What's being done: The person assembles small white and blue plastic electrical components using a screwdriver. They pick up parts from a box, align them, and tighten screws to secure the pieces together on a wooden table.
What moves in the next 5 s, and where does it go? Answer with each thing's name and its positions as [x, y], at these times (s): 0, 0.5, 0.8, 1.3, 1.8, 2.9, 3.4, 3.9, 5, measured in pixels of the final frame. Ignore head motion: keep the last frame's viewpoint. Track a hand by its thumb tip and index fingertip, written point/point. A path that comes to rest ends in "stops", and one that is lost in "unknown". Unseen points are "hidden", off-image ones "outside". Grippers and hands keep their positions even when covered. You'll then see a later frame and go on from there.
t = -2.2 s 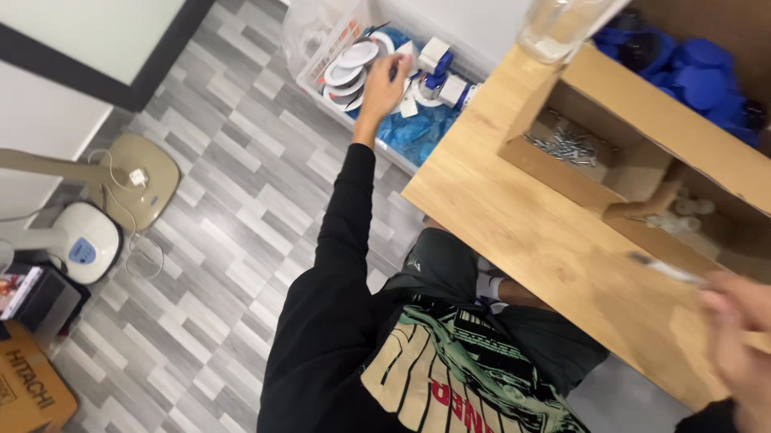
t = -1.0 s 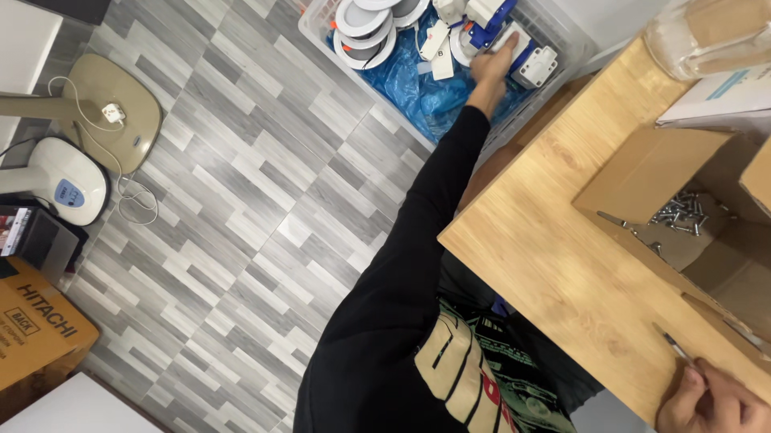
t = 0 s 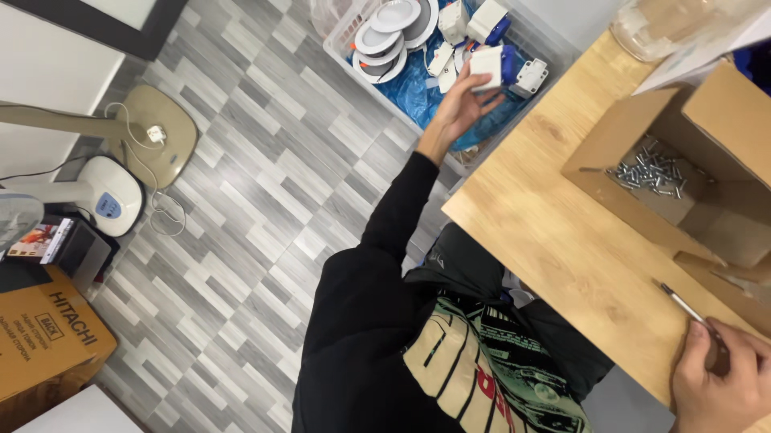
white and blue plastic socket: [493, 67] [442, 149] [537, 267] [659, 358] [667, 358] [670, 356] [677, 358] [670, 353] [679, 359]
orange-handled screwdriver: [712, 333] [715, 342] [723, 349] [743, 363] stops
left hand: [492, 80]/[486, 52] [441, 169]/[423, 125] [529, 294]/[553, 264] [660, 394]/[710, 383] [669, 368]/[709, 377] [694, 380]/[717, 371] [688, 365]/[714, 379] [695, 375]/[708, 363] [700, 379]/[718, 387]
right hand: [708, 315]/[712, 321] [704, 334]/[722, 340] [699, 354]/[719, 356] [631, 363]/[699, 359] [647, 366]/[710, 359] [649, 364]/[710, 350] [660, 362]/[715, 348] stops

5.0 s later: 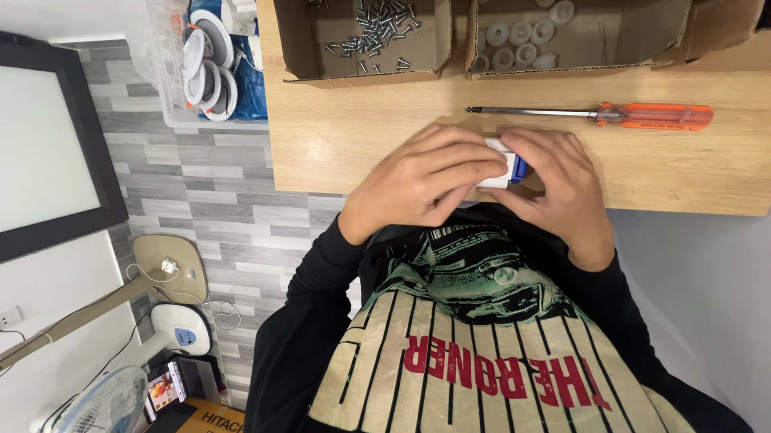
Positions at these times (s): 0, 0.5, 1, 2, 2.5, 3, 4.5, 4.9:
white and blue plastic socket: [498, 165] [495, 167] [492, 170] [492, 166] [478, 141] stops
orange-handled screwdriver: [590, 114] [590, 114] [590, 114] [591, 116] [659, 146] [635, 183] [616, 184] [615, 184]
left hand: [485, 178]/[506, 172] [508, 189]/[506, 155] [509, 151]/[513, 134] [521, 194]/[516, 159] [504, 171]/[503, 134] [501, 165]/[498, 124] [486, 163]/[493, 117] [489, 158]/[489, 113]
right hand: [483, 180]/[504, 136] [484, 181]/[506, 136] [479, 186]/[504, 138] [614, 128]/[656, 98] [701, 170]/[735, 150] [715, 195]/[710, 180] [686, 189]/[681, 163] [668, 197]/[685, 182]

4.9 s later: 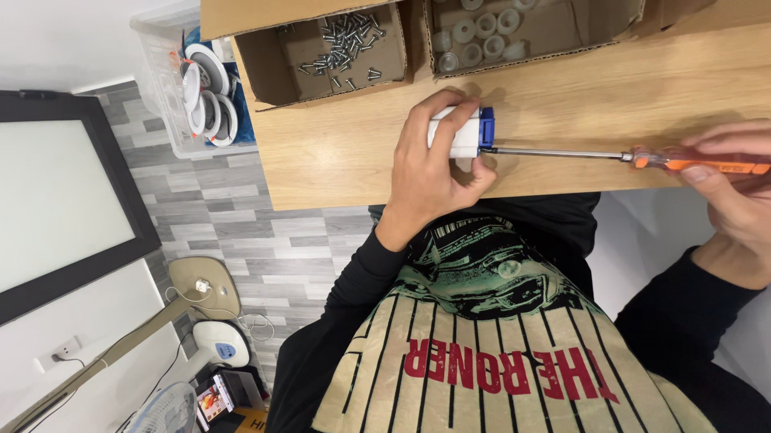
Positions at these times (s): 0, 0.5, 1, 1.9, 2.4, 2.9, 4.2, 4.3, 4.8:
right hand: [688, 163]/[705, 145] [714, 139]/[690, 143] [683, 167]/[701, 145] [732, 131]/[703, 135] [707, 153]/[726, 137] [733, 128]/[705, 121] [732, 118]/[710, 116] [710, 132]/[716, 118] [721, 127]/[711, 120]

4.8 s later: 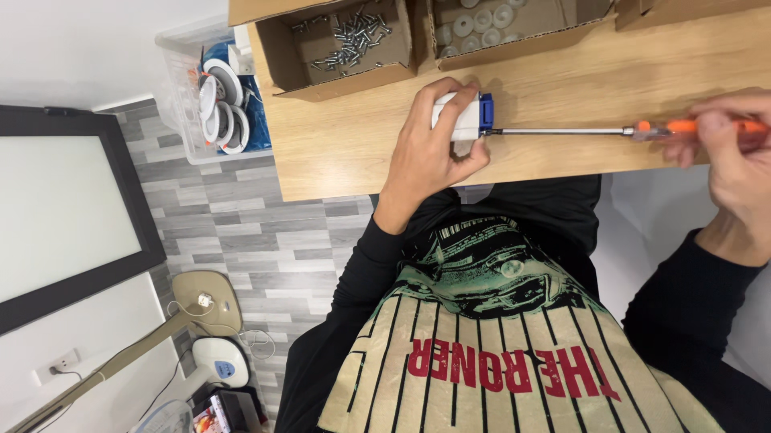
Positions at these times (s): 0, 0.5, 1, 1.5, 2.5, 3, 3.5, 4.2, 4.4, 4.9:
orange-handled screwdriver: [628, 131] [632, 129] [646, 131] [646, 110] [647, 87] [654, 116] [644, 132] [640, 144] [642, 148] [628, 143]
left hand: [477, 135]/[474, 89] [481, 138]/[472, 94] [492, 135]/[488, 107] [467, 132]/[458, 124] [488, 133]/[472, 86] [482, 125]/[468, 111] [495, 132]/[483, 93] stops
right hand: [708, 112]/[699, 109] [706, 115]/[702, 107] [716, 137]/[721, 128] [725, 115]/[729, 108] [749, 87]/[733, 78] [766, 122]/[743, 99] [755, 123]/[731, 108] [734, 124]/[708, 121] [705, 146]/[687, 137] [716, 128]/[686, 118]

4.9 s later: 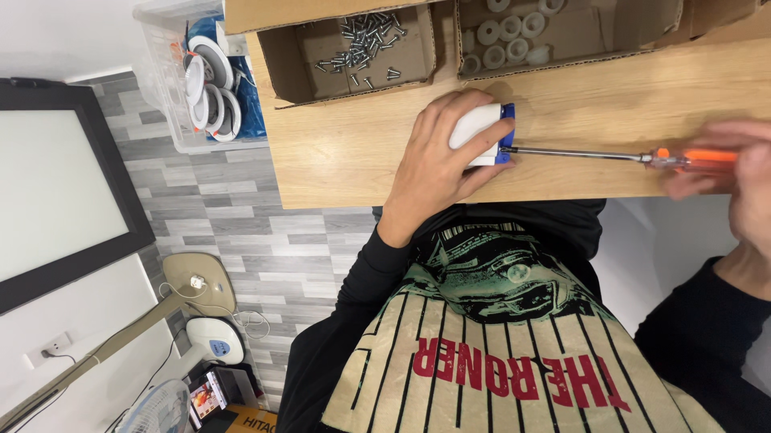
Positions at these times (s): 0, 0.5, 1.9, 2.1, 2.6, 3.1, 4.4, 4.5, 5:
left hand: [514, 157]/[507, 122] [515, 156]/[508, 121] [516, 157]/[509, 122] [516, 156]/[509, 121] [514, 156]/[506, 121] [499, 152]/[506, 122] [498, 144]/[503, 119] [500, 145]/[503, 121] [505, 143]/[504, 121]
right hand: [741, 152]/[707, 135] [703, 175]/[714, 155] [707, 177]/[732, 157] [707, 184]/[744, 137] [721, 161]/[723, 147] [747, 143]/[715, 139] [725, 152]/[697, 146] [717, 165]/[704, 148] [714, 182]/[724, 164]

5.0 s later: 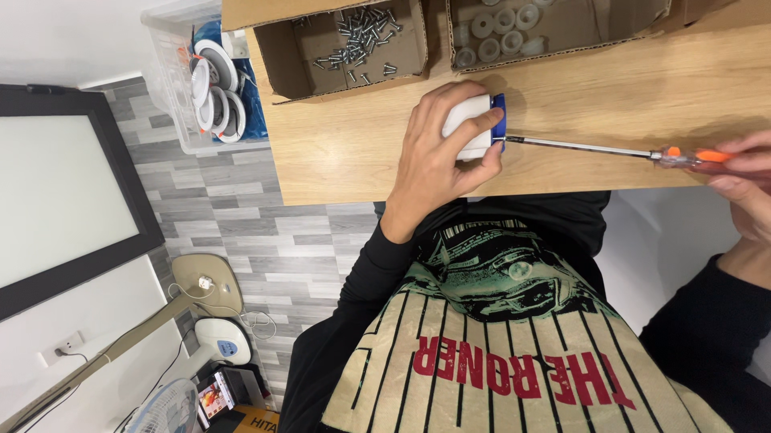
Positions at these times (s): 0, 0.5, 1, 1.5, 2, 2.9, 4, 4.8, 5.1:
white and blue plastic socket: [475, 125] [477, 125] [479, 126] [479, 126] [481, 130] [481, 137] stops
orange-handled screwdriver: [652, 155] [650, 154] [680, 161] [712, 143] [704, 144] [670, 151] [656, 166] [656, 165] [647, 169]
left hand: [500, 138]/[498, 116] [508, 152]/[503, 129] [458, 138]/[444, 128] [471, 159]/[443, 141] [518, 155]/[484, 105] [514, 157]/[499, 144] [511, 155]/[513, 141] stops
right hand: [720, 179]/[730, 160] [718, 177]/[730, 162] [750, 179]/[743, 150] [753, 157]/[749, 146] outside/[734, 158] outside/[736, 135] [720, 185]/[729, 168] [716, 183]/[735, 176] [738, 158]/[722, 135]

